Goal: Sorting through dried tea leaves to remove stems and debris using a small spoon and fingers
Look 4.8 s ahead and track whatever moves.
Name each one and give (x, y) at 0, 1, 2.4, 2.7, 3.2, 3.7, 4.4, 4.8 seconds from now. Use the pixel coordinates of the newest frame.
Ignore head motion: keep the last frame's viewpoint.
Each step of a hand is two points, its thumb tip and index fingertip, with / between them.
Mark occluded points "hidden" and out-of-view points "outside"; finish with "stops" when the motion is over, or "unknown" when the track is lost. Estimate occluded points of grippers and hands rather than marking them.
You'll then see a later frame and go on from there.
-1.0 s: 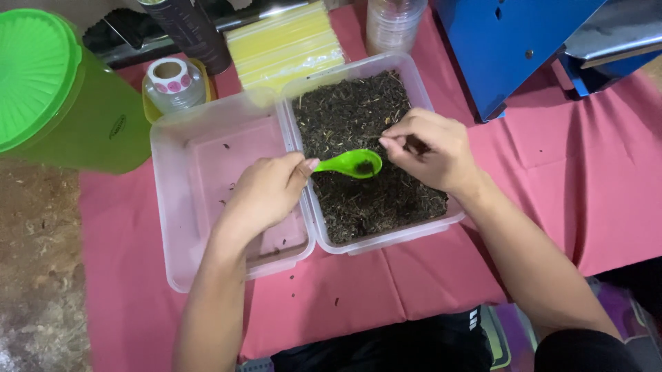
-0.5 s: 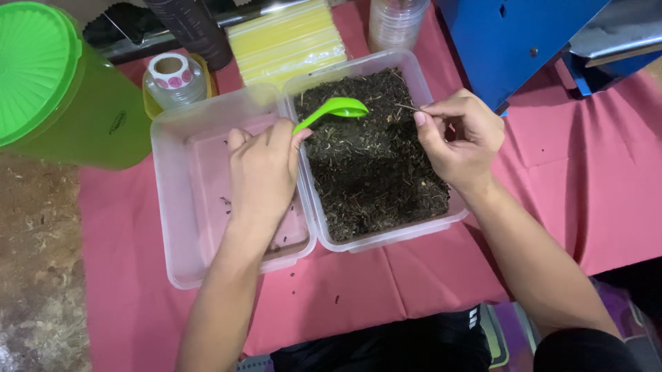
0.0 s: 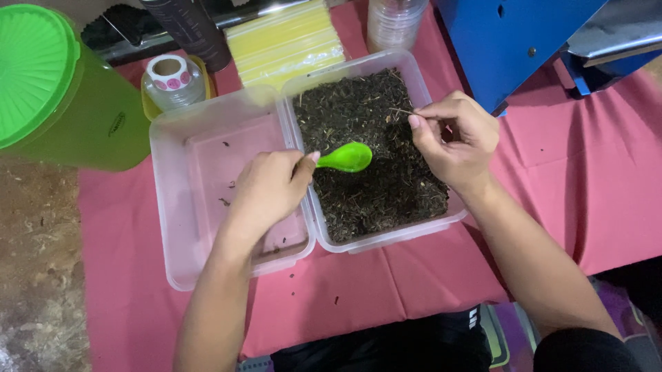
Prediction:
small green plastic spoon: (342, 158) (348, 177) (338, 184) stops
long thin brown tea stem: (403, 111) (378, 132) (331, 106) (334, 108) (336, 110) (326, 105) (320, 104) (320, 122)
left hand: (315, 160)/(304, 182) (338, 182)/(305, 174) (299, 113)/(302, 114) (303, 114)/(306, 122) (304, 116)/(310, 125) (290, 109)/(297, 126) (285, 114)/(300, 137) (280, 109)/(299, 142)
right hand: (410, 110)/(417, 110) (389, 126)/(390, 131) (350, 99)/(354, 98) (357, 97)/(360, 100) (359, 97)/(365, 101) (404, 108)/(400, 119) (404, 48)/(406, 68) (384, 55)/(394, 76)

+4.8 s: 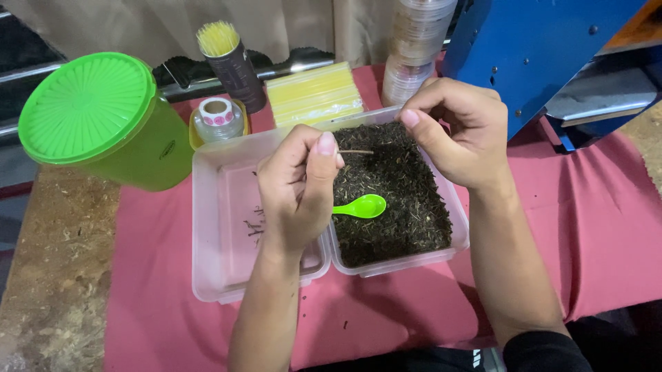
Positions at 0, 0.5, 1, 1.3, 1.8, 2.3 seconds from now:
long thin brown tea stem: (355, 152) (352, 156) (353, 152) (374, 132) (404, 120) (397, 123)
left hand: (328, 140)/(337, 166) (325, 138)/(333, 170) (326, 136)/(336, 167) (307, 127)/(324, 154) (265, 116)/(288, 143) (299, 126)/(308, 150)
right hand: (403, 108)/(409, 123) (390, 147)/(384, 144) (367, 155)/(372, 149) (397, 135)/(402, 128) (427, 116)/(425, 116) (425, 113)/(420, 122)

